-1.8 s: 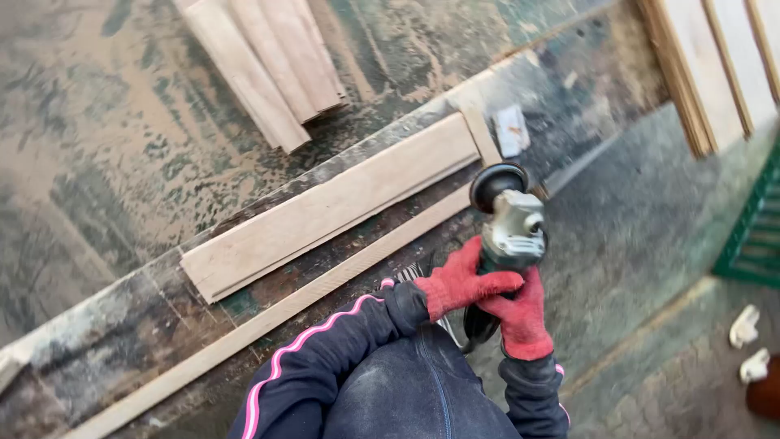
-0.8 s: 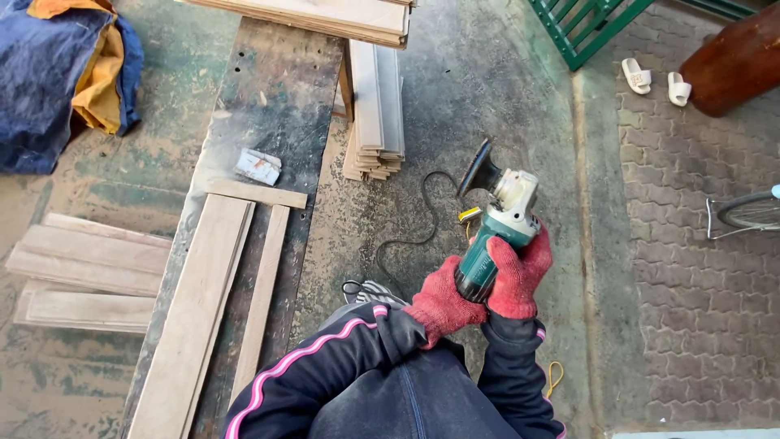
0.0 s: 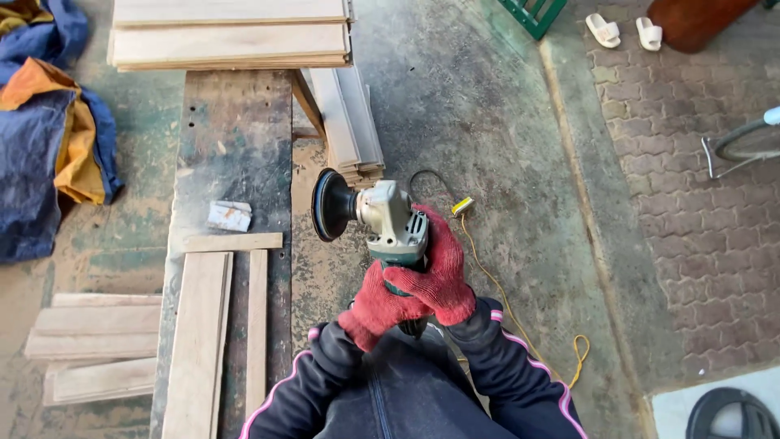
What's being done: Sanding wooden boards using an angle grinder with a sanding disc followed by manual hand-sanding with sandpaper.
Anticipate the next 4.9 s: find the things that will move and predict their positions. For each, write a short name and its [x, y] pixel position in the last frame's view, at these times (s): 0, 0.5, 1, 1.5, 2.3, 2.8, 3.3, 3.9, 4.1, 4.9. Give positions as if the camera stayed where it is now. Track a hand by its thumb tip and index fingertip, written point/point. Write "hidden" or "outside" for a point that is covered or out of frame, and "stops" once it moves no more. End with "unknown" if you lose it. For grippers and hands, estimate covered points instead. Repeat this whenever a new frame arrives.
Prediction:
green and silver angle grinder: [396, 241] [362, 247] [338, 228] [298, 226] [234, 237] [226, 266] [228, 331] [222, 281] [216, 327] [222, 326]
left hand: [445, 300]/[428, 264] [427, 283]/[400, 255] [361, 286]/[334, 249] [155, 371]/[144, 378] [178, 370]/[160, 376] [178, 369]/[162, 374] [181, 370]/[172, 371] stops
right hand: [384, 277]/[416, 211] [377, 279]/[377, 210] [339, 272]/[338, 241] [297, 268]/[303, 235] [239, 277]/[247, 236] [232, 305]/[241, 262] [240, 363]/[239, 315] [234, 321]/[236, 275] [229, 360]/[228, 313] [235, 358]/[232, 312]

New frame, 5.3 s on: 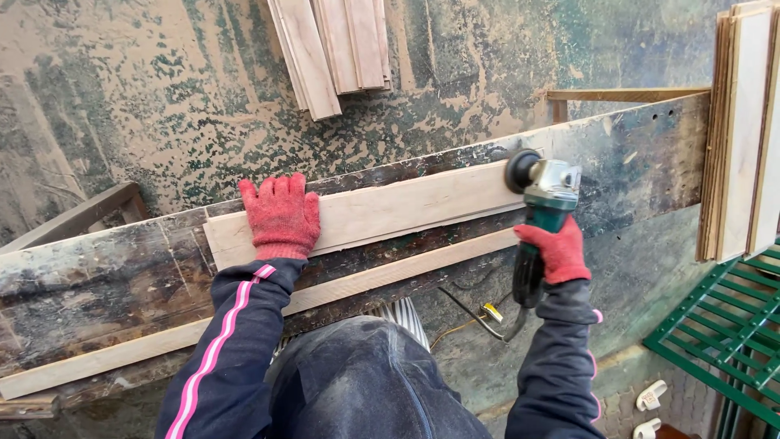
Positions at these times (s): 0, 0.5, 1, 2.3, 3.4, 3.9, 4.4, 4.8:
green and silver angle grinder: [547, 207] [465, 224] [537, 214] [427, 250] [510, 208] [443, 221] [395, 231] [402, 228]
right hand: [514, 229]/[539, 213] [441, 255]/[469, 225] [502, 236]/[530, 217] [403, 284]/[434, 256] [477, 231]/[503, 210] [421, 259]/[447, 229] [381, 269]/[408, 231] [387, 269]/[412, 232]

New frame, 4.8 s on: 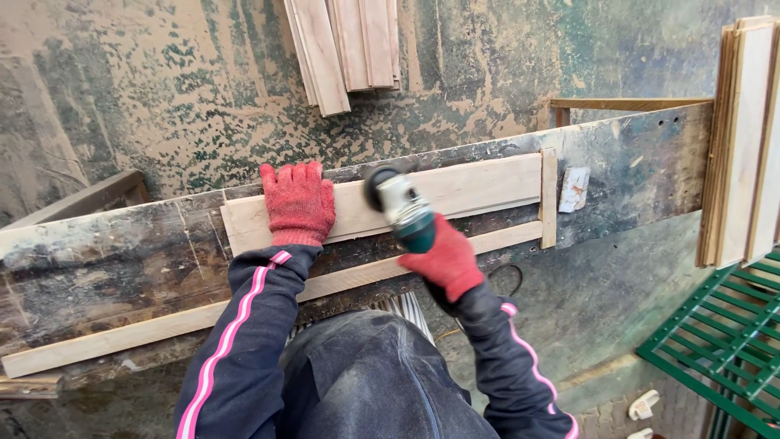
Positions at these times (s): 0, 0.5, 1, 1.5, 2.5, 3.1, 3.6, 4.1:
green and silver angle grinder: [411, 222] [562, 198] [462, 218] [559, 188] [435, 219] [547, 213] [422, 241] [557, 216]
right hand: [395, 262]/[420, 227] [528, 219]/[552, 202] [443, 251]/[467, 218] [528, 210]/[551, 193] [419, 257]/[442, 223] [513, 235]/[536, 220] [403, 280]/[431, 250] [522, 235]/[546, 219]

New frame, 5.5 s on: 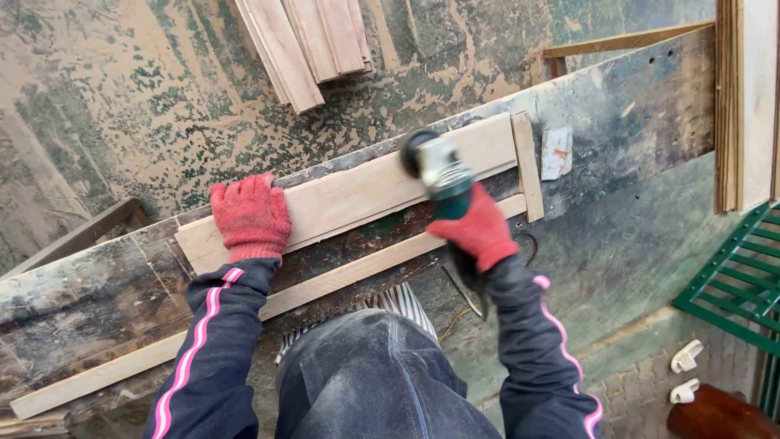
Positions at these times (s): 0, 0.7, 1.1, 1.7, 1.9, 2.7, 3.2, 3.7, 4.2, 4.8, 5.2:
green and silver angle grinder: [448, 188] [516, 192] [525, 184] [436, 200] [530, 172] [397, 207] [660, 224] [657, 265] [653, 301] [657, 297] [647, 310]
pale wooden board: [350, 194] [350, 194] [350, 194] [350, 194] [350, 194] [350, 194] [350, 194] [377, 215] [164, 171] [353, 201] [356, 200]
left hand: [279, 185]/[269, 174] [276, 186]/[266, 175] [276, 185]/[266, 174] [275, 188]/[266, 178] [278, 186]/[268, 177] [286, 183]/[276, 175] [324, 182]/[280, 171] [429, 223]/[410, 197] [205, 212]/[118, 162] [315, 241]/[276, 228] [314, 253]/[269, 197]
right hand: [426, 232]/[454, 195] [480, 224]/[507, 197] [491, 210]/[517, 189] [414, 241]/[445, 206] [495, 200]/[518, 179] [385, 250]/[410, 208] [635, 242]/[640, 219] [639, 279]/[637, 257] [631, 316]/[633, 286] [639, 311]/[640, 283] [629, 328]/[632, 297]

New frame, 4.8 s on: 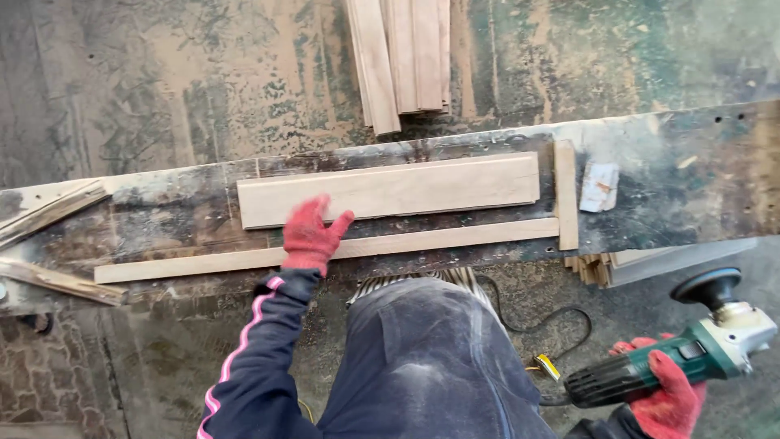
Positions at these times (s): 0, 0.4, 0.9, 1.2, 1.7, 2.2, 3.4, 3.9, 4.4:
green and silver angle grinder: [685, 354] [673, 367] [556, 369] [497, 305] [451, 226] [414, 216] [536, 211] [459, 219] [594, 204]
pale wooden board: [390, 190] [394, 192] [414, 199] stops
left hand: [351, 213]/[326, 196] [349, 227]/[328, 174] [357, 224]/[336, 171] [329, 176]/[310, 151] [330, 181]/[314, 161] [327, 178]/[317, 160] [331, 180]/[319, 162] [330, 186]/[317, 166] [331, 186]/[318, 166]
right hand: [659, 363]/[670, 339] [645, 380]/[659, 352] [524, 377]/[544, 353] [460, 317]/[487, 303] [417, 252]/[455, 240] [382, 245]/[426, 231] [506, 234]/[535, 219] [444, 249]/[473, 228] [557, 224]/[586, 211]

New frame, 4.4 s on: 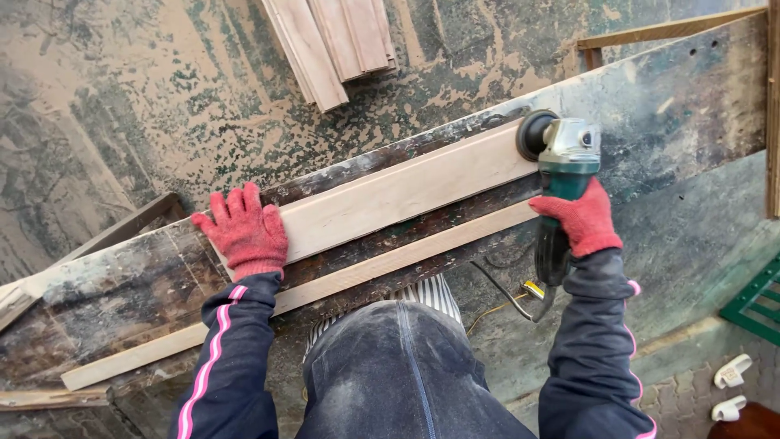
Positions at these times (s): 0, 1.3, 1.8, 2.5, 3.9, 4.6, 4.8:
green and silver angle grinder: [565, 173] [419, 235] [510, 201] [473, 198] [397, 237] [427, 228] [497, 195]
right hand: [529, 202]/[557, 180] [394, 277]/[430, 245] [478, 237]/[506, 208] [439, 234]/[472, 202] [382, 277]/[413, 240] [418, 268]/[443, 233] [473, 235]/[502, 209]

